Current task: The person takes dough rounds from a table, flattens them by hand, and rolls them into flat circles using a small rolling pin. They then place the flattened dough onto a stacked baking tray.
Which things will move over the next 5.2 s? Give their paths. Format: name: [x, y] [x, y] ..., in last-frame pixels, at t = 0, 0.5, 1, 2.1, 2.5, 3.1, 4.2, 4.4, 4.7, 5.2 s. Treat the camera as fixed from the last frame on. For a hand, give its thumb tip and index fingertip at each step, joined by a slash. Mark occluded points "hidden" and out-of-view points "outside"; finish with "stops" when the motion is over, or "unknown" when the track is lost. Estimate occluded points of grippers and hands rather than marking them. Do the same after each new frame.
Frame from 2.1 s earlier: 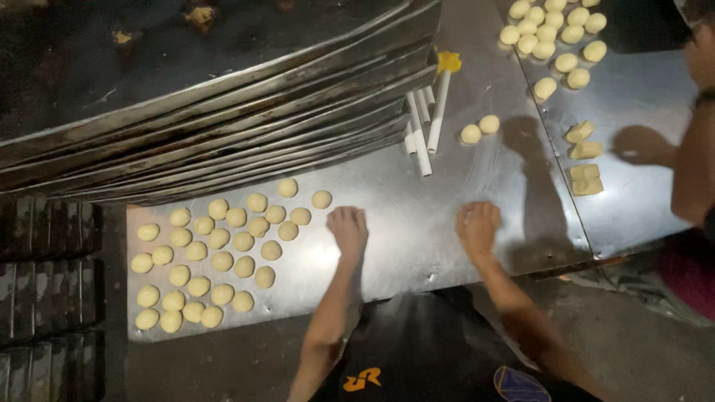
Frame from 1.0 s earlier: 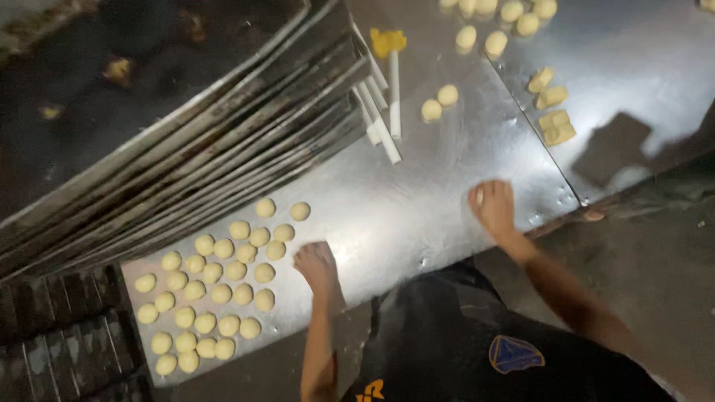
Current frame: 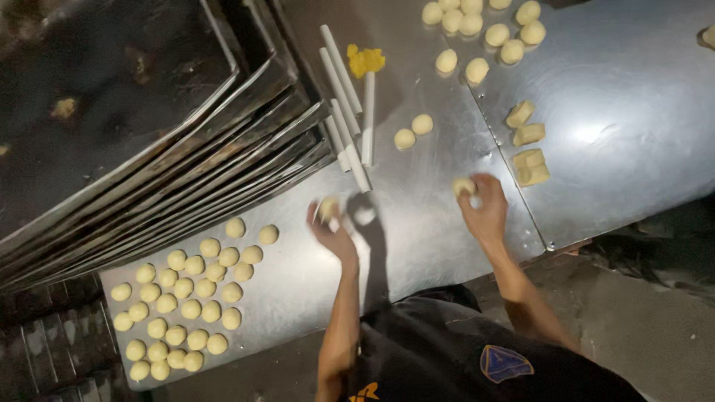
pale dough ball: [327, 209] [383, 150] stops
pale dough ball: [464, 188] [404, 133] stops
pale dough piece: [520, 114] [512, 102] [410, 195] hidden hidden hidden [417, 113] stops
pale dough piece: [528, 134] [524, 122] [424, 210] hidden hidden [431, 245] [430, 139] stops
pale dough piece: [527, 160] [527, 160] [527, 160] [527, 160] [527, 160] [527, 160] [486, 171] [488, 172] [382, 238] hidden
pale dough piece: [533, 175] [533, 175] [533, 175] [533, 175] [533, 175] [533, 175] [499, 181] [492, 182] [398, 240] [406, 265]
left hand: [337, 208]/[314, 203] [404, 152]/[393, 138] [397, 228]/[384, 204] [323, 275]/[319, 273] [313, 279]/[313, 280] [289, 289]/[286, 289] [410, 147]/[400, 131] [420, 207]/[414, 195] [385, 241]/[383, 224] [304, 287]/[296, 280]
right hand: [463, 191]/[477, 176] [477, 128]/[502, 101] [416, 216]/[415, 204] [387, 251]/[392, 251] [394, 249]/[397, 247] [425, 236]/[430, 237] [464, 179]/[492, 159] [479, 184]/[491, 169] [391, 252]/[387, 232] [397, 269]/[400, 253]

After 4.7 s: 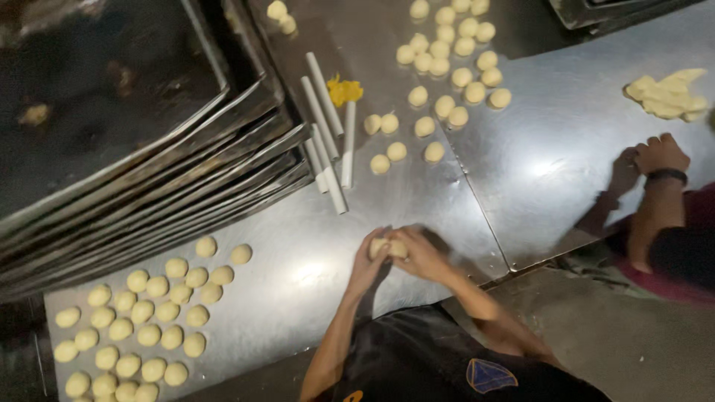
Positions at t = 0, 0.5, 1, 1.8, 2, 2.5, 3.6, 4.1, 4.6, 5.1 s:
pale dough piece: [379, 247] hidden hidden hidden hidden [280, 300] [401, 170] stops
pale dough piece: [397, 248] [403, 272] hidden hidden hidden [417, 253] [458, 154] stops
left hand: [386, 248]/[383, 233] [300, 291]/[292, 284] [287, 273]/[284, 273] [270, 287]/[266, 288] [282, 294]/[278, 293] [295, 293]/[277, 286] [261, 276]/[234, 269] [272, 299]/[245, 285] [328, 279]/[307, 258] [327, 265]/[306, 247]
right hand: [392, 259]/[389, 239] [394, 277]/[398, 261] [378, 253]/[384, 249] [390, 242]/[395, 241] [374, 262]/[378, 260] [410, 260]/[417, 248] [358, 284]/[350, 246] [328, 297]/[309, 274] [339, 254]/[333, 234] [367, 178]/[375, 155]

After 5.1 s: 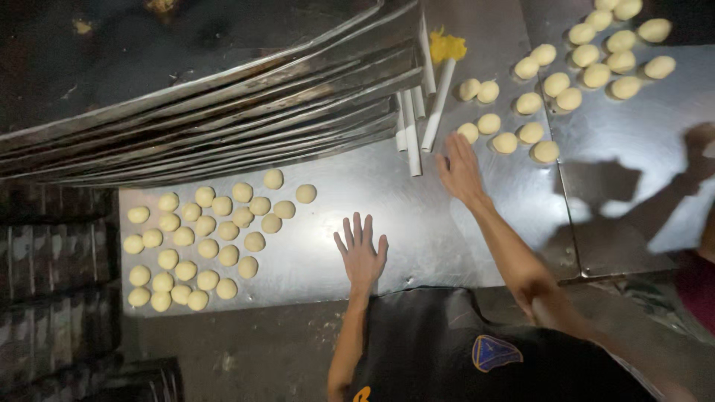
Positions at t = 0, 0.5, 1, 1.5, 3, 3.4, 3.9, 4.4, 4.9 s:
white rolling pin: [411, 133] [411, 133] [411, 133] [411, 133] [399, 235] [400, 244] [442, 208] [438, 208] [425, 189]
pale dough ball: [306, 193] [306, 193] [306, 193] [306, 193] [306, 193] [306, 193] [306, 193] [361, 204] [368, 219]
left hand: [384, 237]/[367, 217] [383, 229]/[373, 211] [385, 232]/[377, 213] [359, 236]/[353, 218] [357, 255]/[347, 243] [363, 249]/[354, 242] [333, 212]/[314, 202] [363, 206]/[349, 197] [374, 222]/[364, 215]
right hand: [439, 157]/[451, 135] [451, 48]/[465, 16] [468, 48]/[482, 22] [394, 234]/[387, 208] [400, 222]/[411, 195] [397, 262]/[387, 238] [439, 220]/[434, 201] [434, 216]/[433, 197] [430, 203]/[429, 182]

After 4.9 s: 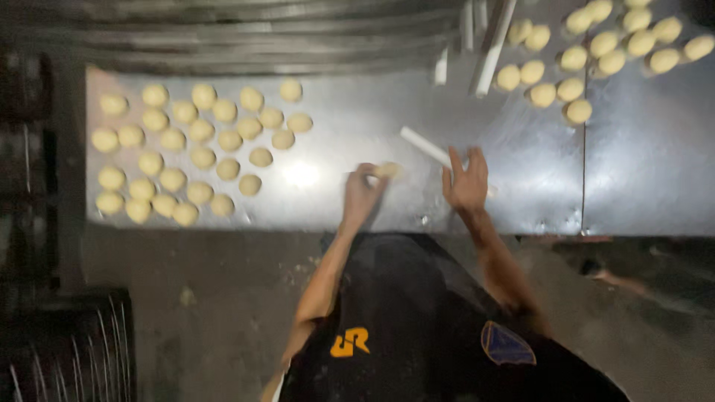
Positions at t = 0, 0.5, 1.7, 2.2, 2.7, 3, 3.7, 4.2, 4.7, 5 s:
white rolling pin: [442, 156] [425, 149] [368, 150] [379, 156] [373, 191] [371, 115] [379, 204] [437, 111] [458, 96] [458, 96]
pale dough ball: [387, 171] [361, 153] [358, 179] [369, 179] [369, 190] [372, 161] [364, 163] [368, 153] [378, 183] outside
left hand: [390, 176]/[378, 167] [353, 175]/[350, 163] [330, 117]/[316, 93] [342, 128]/[326, 106] [348, 195]/[339, 176] [334, 86]/[313, 67] [348, 199]/[337, 179] [360, 146]/[349, 123] [354, 163]/[362, 157] outside
right hand: [445, 170]/[452, 149] [378, 169]/[379, 150] [375, 114]/[371, 99] [395, 159]/[394, 150] [394, 195]/[388, 178] [381, 95]/[378, 89] [397, 208]/[394, 194] [439, 138]/[437, 118] [387, 163]/[382, 161] outside

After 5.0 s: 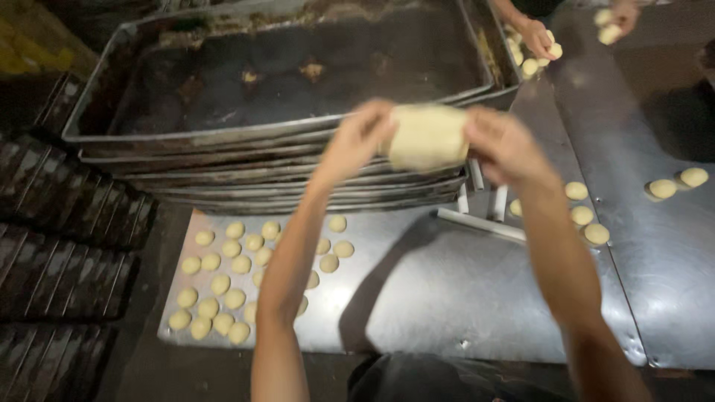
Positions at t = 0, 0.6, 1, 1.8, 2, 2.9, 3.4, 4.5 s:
white rolling pin: [486, 226] [486, 226] [478, 215] [449, 231] [440, 222] [399, 259] [401, 218] [442, 243]
pale dough ball: [427, 136] [426, 80] hidden hidden hidden hidden hidden hidden
pale dough ball: [337, 223] [337, 223] [337, 223] [401, 256] [398, 252] [394, 271] [401, 262] [395, 274]
left hand: [391, 127]/[396, 121] [405, 13]/[378, 10] [299, 193]/[299, 188] [391, 250]/[382, 238] [390, 259]/[386, 243] [370, 256]/[364, 240] [369, 193]/[363, 187] [380, 272]/[367, 257]
right hand: [471, 131]/[458, 125] [421, 19]/[439, 9] [459, 197]/[458, 190] [433, 237]/[436, 223] [405, 256]/[402, 243] [409, 260]/[407, 248] [401, 189]/[403, 188] [454, 254]/[452, 242]

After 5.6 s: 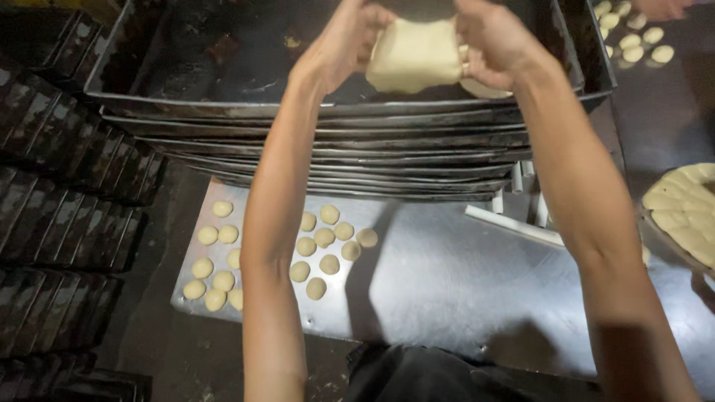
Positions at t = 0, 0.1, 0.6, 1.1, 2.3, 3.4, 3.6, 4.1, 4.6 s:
white rolling pin: [514, 226] [514, 226] [514, 230] [518, 265] [456, 292] [446, 261] [457, 312] [502, 256] [540, 246]
pale dough ball: [416, 56] [418, 78] [419, 95] stops
pale dough ball: [366, 238] [366, 238] [366, 238] [461, 276] [440, 287] [442, 298] [437, 284] [446, 287] [473, 315]
left hand: outside/[403, 26] outside/[405, 47] [368, 206]/[366, 195] [458, 276]/[453, 270] [423, 283]/[414, 266] [409, 228]/[397, 213] [426, 292]/[414, 271] [442, 282]/[431, 264] [449, 295]/[453, 288]
right hand: [456, 2]/[431, 29] [438, 19]/[421, 39] [490, 211]/[489, 208] [509, 271]/[512, 258] [463, 294]/[458, 283] [456, 266]/[455, 255] [469, 313]/[467, 301] [506, 268]/[504, 253] [491, 290]/[483, 292]

